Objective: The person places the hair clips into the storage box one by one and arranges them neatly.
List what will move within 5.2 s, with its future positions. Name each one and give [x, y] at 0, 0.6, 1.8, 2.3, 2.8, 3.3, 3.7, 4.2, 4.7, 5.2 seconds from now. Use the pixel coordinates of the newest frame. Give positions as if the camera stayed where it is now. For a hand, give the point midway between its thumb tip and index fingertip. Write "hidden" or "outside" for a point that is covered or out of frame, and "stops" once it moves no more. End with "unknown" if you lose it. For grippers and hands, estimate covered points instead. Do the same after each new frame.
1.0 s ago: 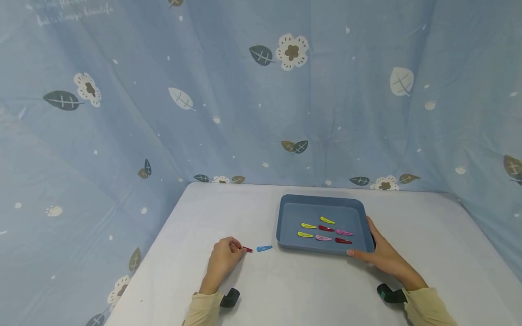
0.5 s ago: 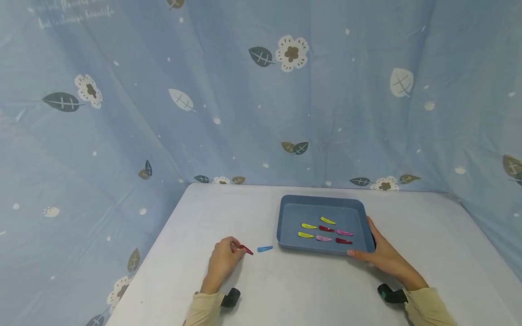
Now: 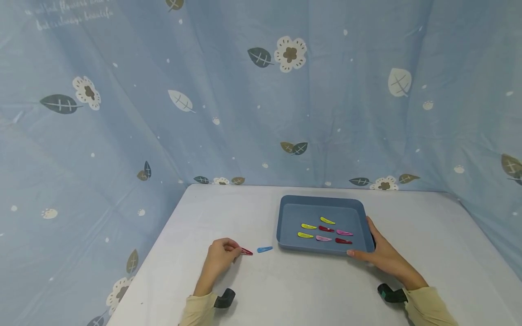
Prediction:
red hair clip: [245, 251] [249, 245] [294, 218] [313, 210] [327, 209] [339, 211] [342, 215] [345, 220] [347, 224] [346, 226]
left hand: [237, 253] [241, 245] [287, 217] [306, 210] [321, 208] [333, 210] [336, 214] [339, 220] [341, 224] [341, 225]

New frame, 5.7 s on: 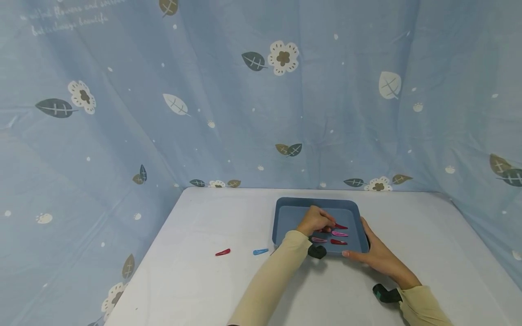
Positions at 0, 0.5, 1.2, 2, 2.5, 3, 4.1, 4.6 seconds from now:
left hand: [336, 226] [332, 218] [299, 203] [259, 219] [250, 236] [248, 248] [252, 257] [251, 255]

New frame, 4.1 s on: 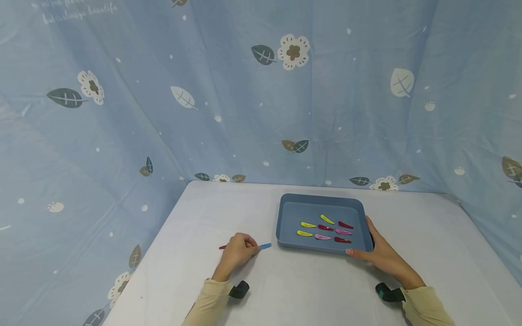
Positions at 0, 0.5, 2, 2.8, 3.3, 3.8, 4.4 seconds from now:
blue hair clip: [264, 246] [262, 245] [270, 225] [281, 214] [291, 208] [299, 204] [305, 205]
left hand: [256, 252] [254, 251] [263, 226] [275, 213] [286, 206] [293, 202] [299, 204]

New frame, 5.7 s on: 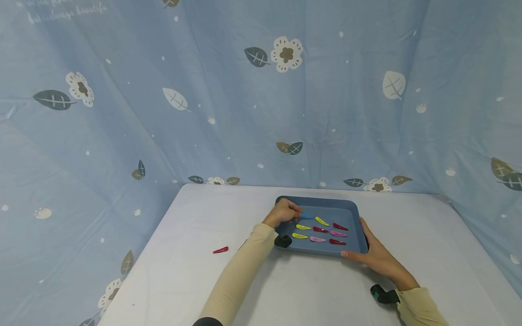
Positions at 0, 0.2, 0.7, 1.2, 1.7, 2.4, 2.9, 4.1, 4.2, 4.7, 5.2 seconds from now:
left hand: [301, 216] [301, 217] [300, 217] [300, 216] [299, 212] [271, 202] [246, 205] [212, 235] [212, 237] [212, 249] [215, 257]

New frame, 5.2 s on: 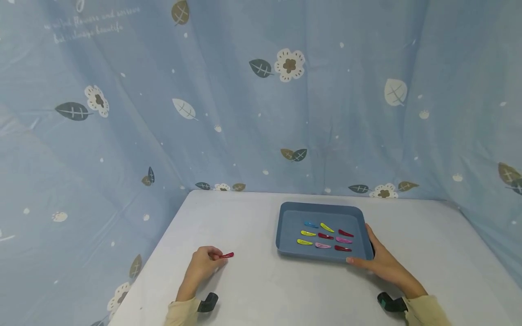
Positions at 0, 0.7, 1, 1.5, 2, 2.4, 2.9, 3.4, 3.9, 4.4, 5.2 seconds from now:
red hair clip: [227, 255] [227, 257] [228, 256] [227, 256] [231, 252] [239, 242] [256, 229] [271, 219] [286, 209] [301, 205] [309, 207]
left hand: [221, 261] [217, 264] [217, 264] [217, 262] [222, 258] [232, 247] [249, 233] [264, 221] [281, 211] [296, 206] [305, 207]

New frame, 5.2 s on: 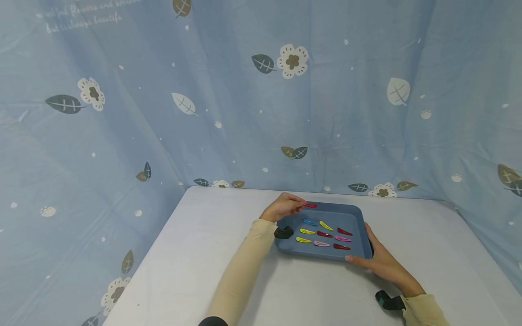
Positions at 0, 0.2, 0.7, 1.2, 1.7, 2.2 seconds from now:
red hair clip: [309, 206] [311, 208] [313, 212] [313, 216] stops

